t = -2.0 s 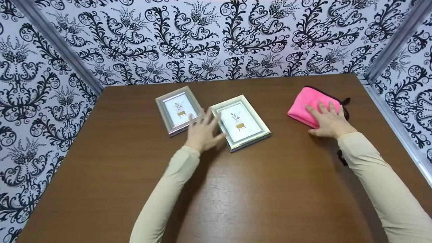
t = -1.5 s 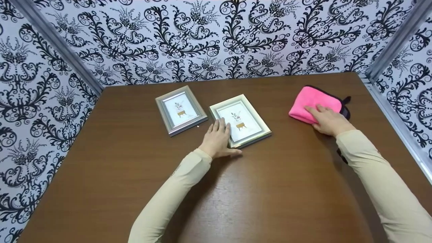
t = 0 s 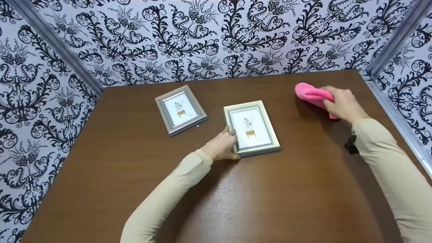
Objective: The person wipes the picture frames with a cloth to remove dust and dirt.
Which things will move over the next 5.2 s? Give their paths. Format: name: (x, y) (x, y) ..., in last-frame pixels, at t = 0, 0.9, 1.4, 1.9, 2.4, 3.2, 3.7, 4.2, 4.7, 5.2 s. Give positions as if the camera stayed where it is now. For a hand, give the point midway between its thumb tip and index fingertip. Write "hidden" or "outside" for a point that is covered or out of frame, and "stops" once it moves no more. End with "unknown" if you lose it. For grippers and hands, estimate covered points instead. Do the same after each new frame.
cream picture frame: (251, 128) (260, 137) stops
pink cloth with black trim: (317, 97) (269, 102) (264, 107) (246, 108) (239, 109) (268, 106) (239, 109) (248, 108) (272, 105) (241, 115)
left hand: (238, 154) (245, 161) stops
right hand: (323, 97) (276, 103) (263, 113) (244, 113) (240, 114) (267, 111) (241, 114) (252, 114) (274, 112) (241, 124)

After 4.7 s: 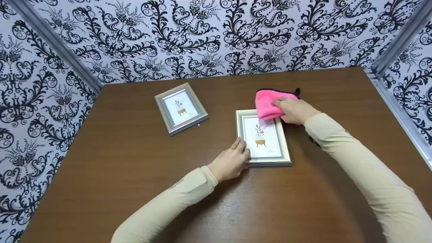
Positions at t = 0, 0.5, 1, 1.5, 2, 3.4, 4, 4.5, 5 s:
pink cloth with black trim: (275, 104) (243, 114) (267, 113) (266, 112) (248, 114) (285, 119) (289, 140) (283, 117) (286, 126)
right hand: (277, 111) (243, 124) (269, 122) (261, 124) (247, 125) (281, 122) (285, 146) (280, 118) (280, 129)

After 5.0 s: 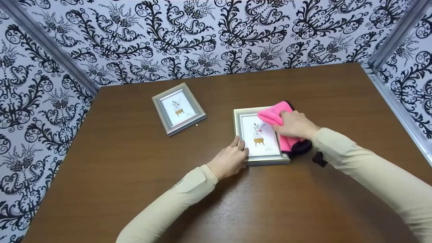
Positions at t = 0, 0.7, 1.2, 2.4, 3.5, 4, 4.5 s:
pink cloth with black trim: (283, 124) (289, 134) (283, 111) (291, 143) (278, 110) (282, 120) (283, 140)
right hand: (278, 127) (282, 133) (279, 108) (292, 151) (280, 119) (286, 131) (289, 152)

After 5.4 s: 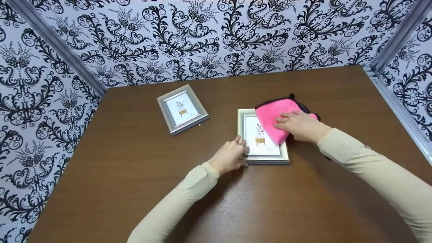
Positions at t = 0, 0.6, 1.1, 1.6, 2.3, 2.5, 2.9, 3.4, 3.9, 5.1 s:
pink cloth with black trim: (282, 119) (284, 137) (281, 109) (279, 107) (251, 114) (256, 112) (280, 109) (254, 114) (257, 118) (256, 122)
right hand: (285, 130) (288, 148) (280, 118) (272, 118) (247, 124) (256, 125) (275, 119) (245, 124) (261, 129) (253, 133)

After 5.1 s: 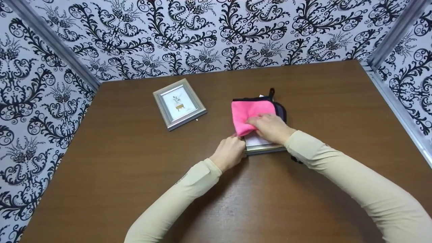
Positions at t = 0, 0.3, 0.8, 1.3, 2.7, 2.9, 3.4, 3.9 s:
pink cloth with black trim: (254, 117) (274, 112) (277, 116) (277, 116) (280, 119) (282, 127) (256, 132) (265, 133)
left hand: (244, 152) (245, 153) (243, 132) (238, 107) (240, 105) stops
right hand: (251, 128) (271, 124) (273, 127) (272, 127) (277, 133) (277, 139) (253, 145) (269, 146)

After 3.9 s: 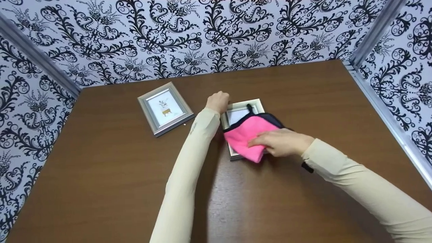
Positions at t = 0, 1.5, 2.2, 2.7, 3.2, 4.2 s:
pink cloth with black trim: (254, 136) (275, 151) (267, 158) (239, 164) (286, 153) (260, 147)
right hand: (258, 148) (276, 166) (261, 170) (240, 176) (283, 163) (255, 157)

